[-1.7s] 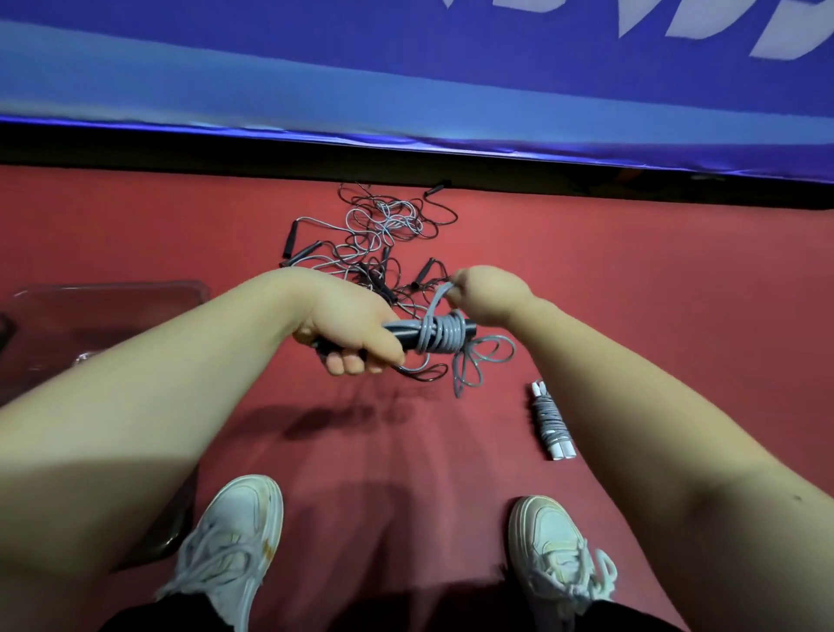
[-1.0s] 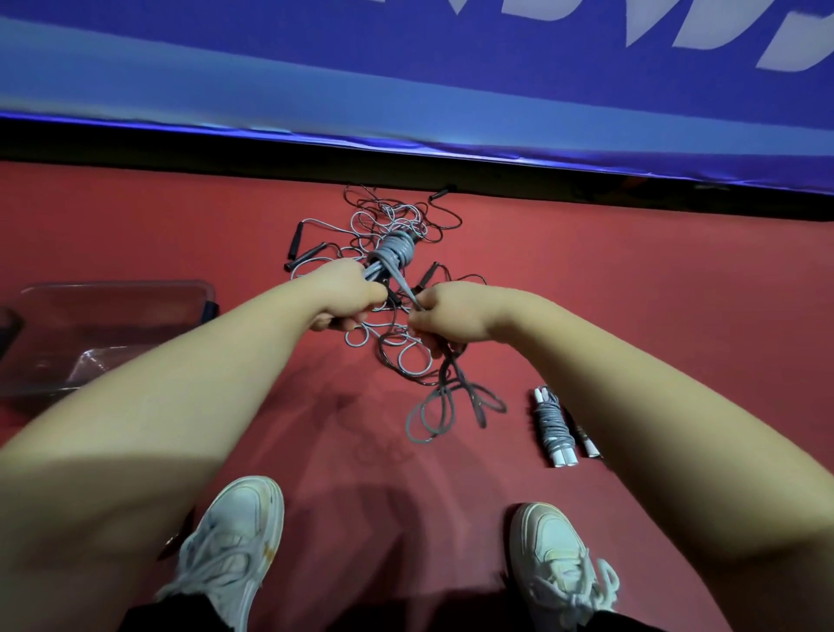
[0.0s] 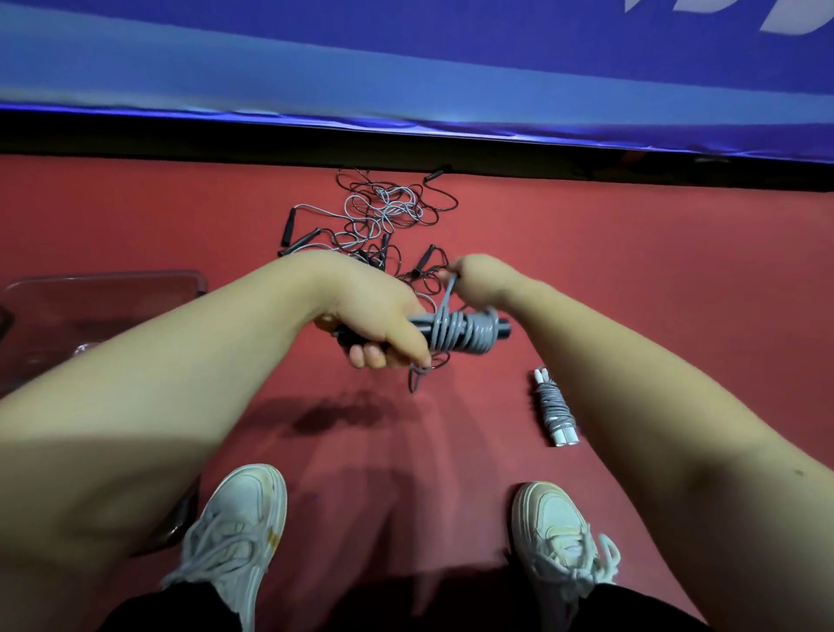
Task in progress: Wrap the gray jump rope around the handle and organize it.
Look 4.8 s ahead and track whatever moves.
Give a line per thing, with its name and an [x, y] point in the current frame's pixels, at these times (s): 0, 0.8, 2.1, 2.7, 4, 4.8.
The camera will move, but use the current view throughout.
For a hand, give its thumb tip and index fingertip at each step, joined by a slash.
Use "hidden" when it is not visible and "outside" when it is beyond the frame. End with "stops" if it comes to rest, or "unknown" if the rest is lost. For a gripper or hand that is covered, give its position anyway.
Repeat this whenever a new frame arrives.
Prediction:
gray jump rope with black handles: [450, 331] [386, 279] [453, 318] [385, 260] [467, 381] [389, 217]
left hand: [411, 362]/[401, 356] [354, 310]/[341, 329] [401, 363]/[405, 354] [374, 295]/[372, 298] [418, 407]/[400, 385] [386, 275]/[381, 261]
right hand: [445, 276]/[448, 293] [416, 256]/[422, 280] [457, 316]/[455, 319] [409, 280]/[414, 298] [416, 296]/[443, 302] [427, 281]/[439, 306]

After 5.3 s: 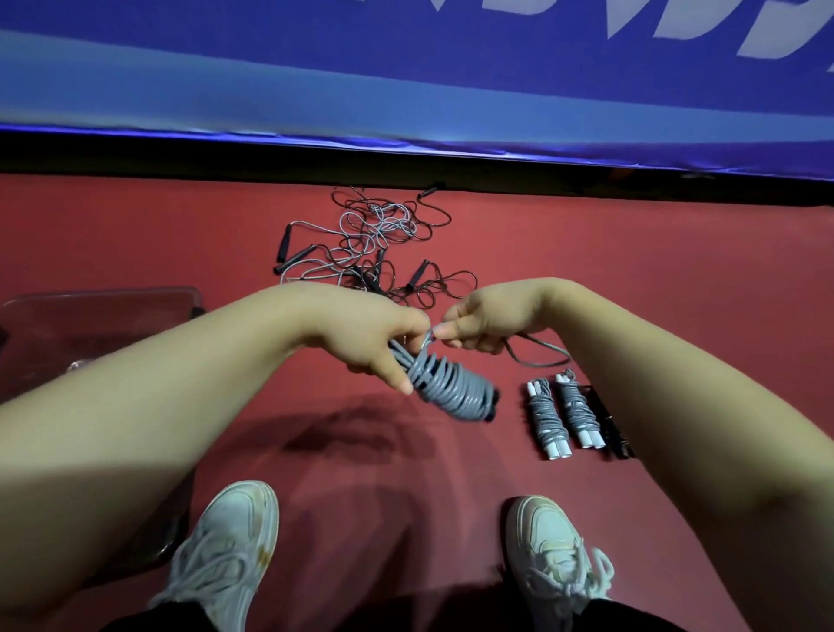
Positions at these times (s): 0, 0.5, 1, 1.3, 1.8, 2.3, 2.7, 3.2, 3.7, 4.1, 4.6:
gray jump rope with black handles: [443, 382] [407, 307] [389, 242] [385, 231] [409, 311] [414, 301] [384, 255] [380, 315] [391, 331] [409, 304] [397, 281]
left hand: [405, 393]/[407, 358] [390, 315]/[388, 280] [413, 305]/[419, 281] [392, 282]/[388, 268] [376, 345]/[404, 328] [377, 347]/[393, 322] [369, 304]/[375, 279] [351, 354]/[366, 336] [383, 379]/[404, 338] [412, 337]/[458, 260] [414, 303]/[439, 217]
right hand: [429, 332]/[453, 343] [409, 327]/[424, 304] [386, 260]/[421, 243] [423, 249]/[444, 257] [448, 255]/[451, 241] [433, 266]/[436, 275] [427, 277]/[428, 281] [431, 298]/[416, 284] [419, 278]/[432, 270] [434, 218]/[447, 242] [452, 199]/[422, 205]

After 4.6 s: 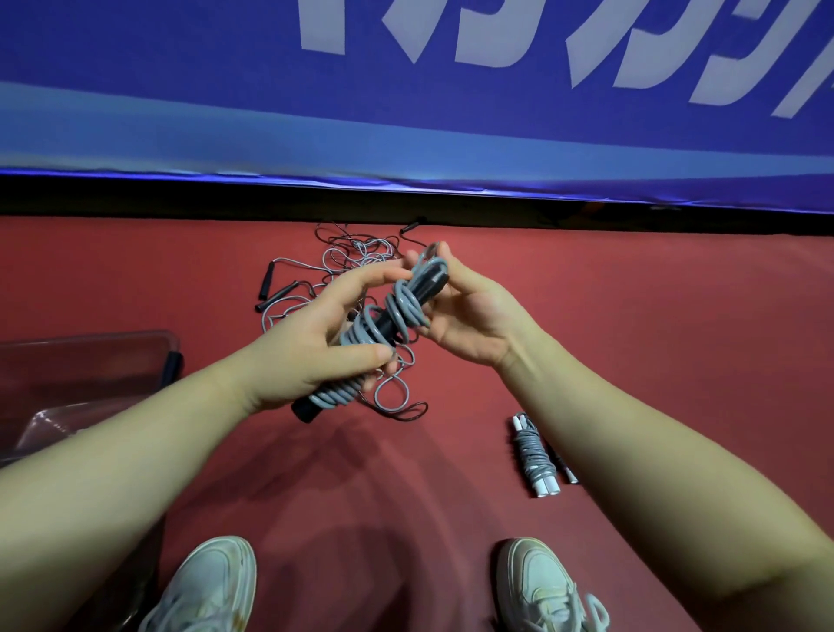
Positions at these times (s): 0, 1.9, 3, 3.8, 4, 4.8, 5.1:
gray jump rope with black handles: [374, 332] [369, 319] [371, 309] [363, 303] [360, 302] [372, 292] [373, 284]
left hand: [390, 356]/[413, 270] [382, 321]/[414, 268] [389, 316]/[417, 246] unknown
right hand: [426, 252]/[398, 255] [415, 233]/[405, 230] [413, 228]/[403, 206] unknown

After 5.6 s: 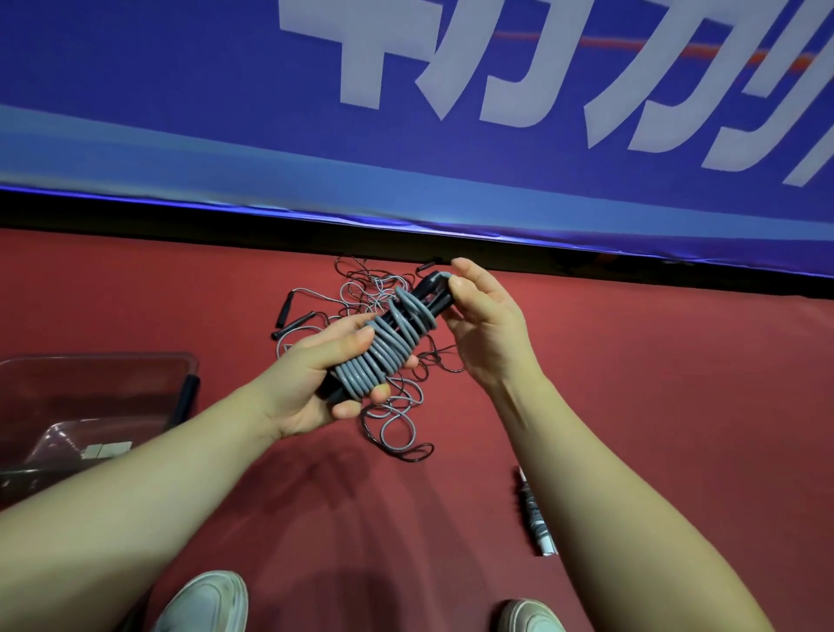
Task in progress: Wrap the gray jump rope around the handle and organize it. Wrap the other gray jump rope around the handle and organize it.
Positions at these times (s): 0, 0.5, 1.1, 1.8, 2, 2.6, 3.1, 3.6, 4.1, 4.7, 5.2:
gray jump rope with black handles: [387, 337] [386, 344] [381, 351] [389, 340] [387, 332] [371, 307] [391, 305] [446, 317] [505, 390] [496, 504] [505, 509]
left hand: [385, 341]/[404, 326] [383, 326]/[405, 352] [386, 337]/[393, 347] [397, 341]/[402, 321] [388, 365]/[398, 305] [363, 325]/[356, 301] [388, 318]/[384, 313] [439, 361]/[426, 323] [495, 435]/[487, 404] [447, 472]/[437, 447] [396, 432]/[383, 402]
right hand: [444, 283]/[447, 262] [446, 310]/[441, 304] [444, 318]/[443, 308] [432, 309]/[439, 298] [437, 302]/[449, 294] [434, 296]/[447, 305] [442, 299]/[449, 291] [453, 306]/[464, 293] [493, 387]/[516, 371] [503, 503]/[512, 489] [498, 451]/[503, 436]

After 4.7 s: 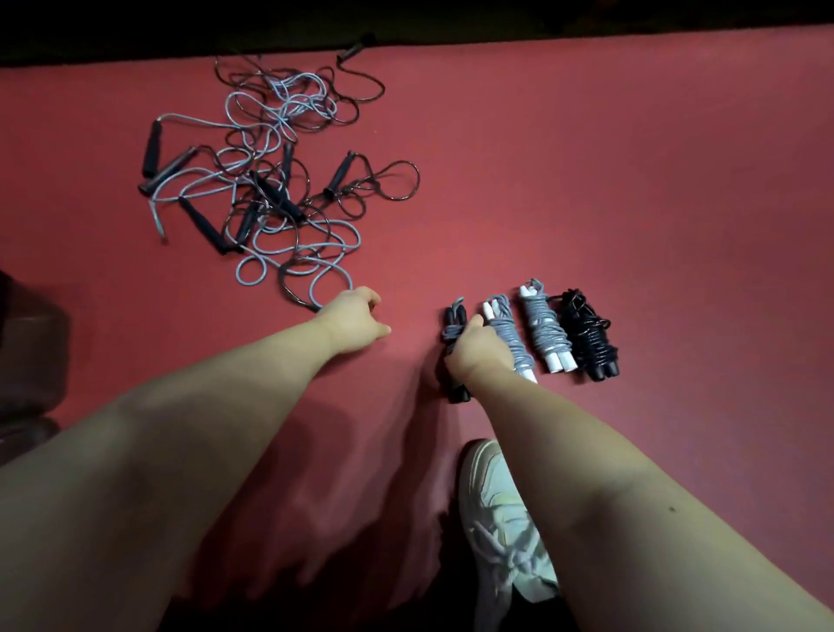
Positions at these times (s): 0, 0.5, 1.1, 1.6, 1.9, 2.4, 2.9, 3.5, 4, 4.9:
gray jump rope with black handles: [289, 244] [289, 244] [289, 244] [289, 244] [274, 237] [214, 172] outside outside outside outside
left hand: [387, 328]/[375, 298] [269, 299]/[251, 257] [129, 270]/[139, 255] [253, 245]/[254, 239] [257, 250]/[254, 236] [286, 244]/[243, 180] outside outside outside outside
right hand: [462, 348]/[474, 330] [435, 296]/[445, 273] [381, 260]/[386, 271] [338, 263]/[352, 248] [335, 284]/[327, 243] [277, 103]/[271, 122] outside outside outside outside

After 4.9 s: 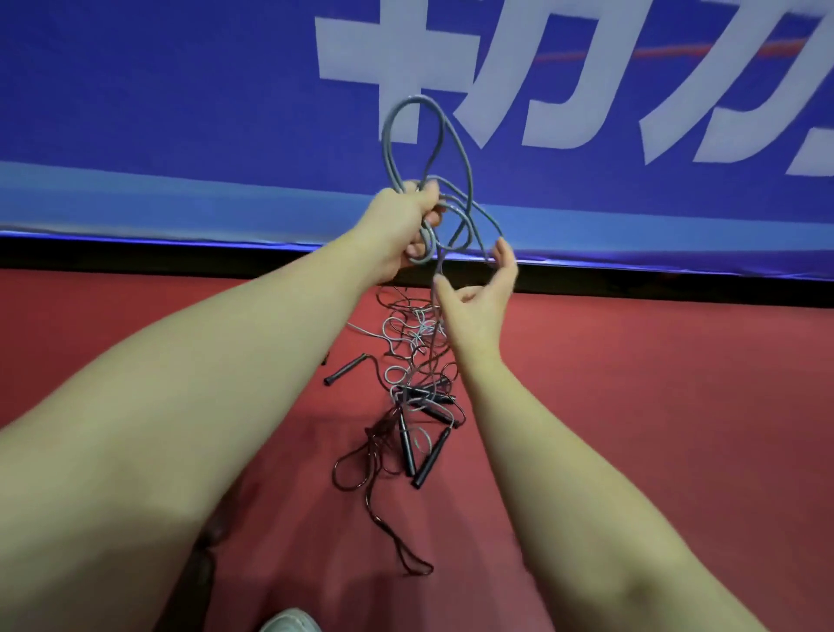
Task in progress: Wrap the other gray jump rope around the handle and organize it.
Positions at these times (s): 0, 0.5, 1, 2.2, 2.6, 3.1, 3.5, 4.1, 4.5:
gray jump rope with black handles: [438, 261] [414, 229] [389, 201] [410, 195] [398, 227] [406, 264] [430, 260] [408, 306] [429, 377]
left hand: [433, 188]/[434, 206] [410, 111]/[422, 132] [347, 69]/[359, 81] [236, 194]/[247, 217] [295, 227]/[352, 276] [426, 371]/[409, 340] [454, 349]/[459, 347] [374, 334]/[376, 360] [384, 296]/[396, 310]
right hand: [426, 284]/[483, 242] [367, 347]/[372, 331] [352, 381]/[375, 325] [465, 211]/[461, 234] [449, 47]/[454, 22] [442, 22]/outside outside [504, 128]/[468, 185] [506, 368]/[471, 420]

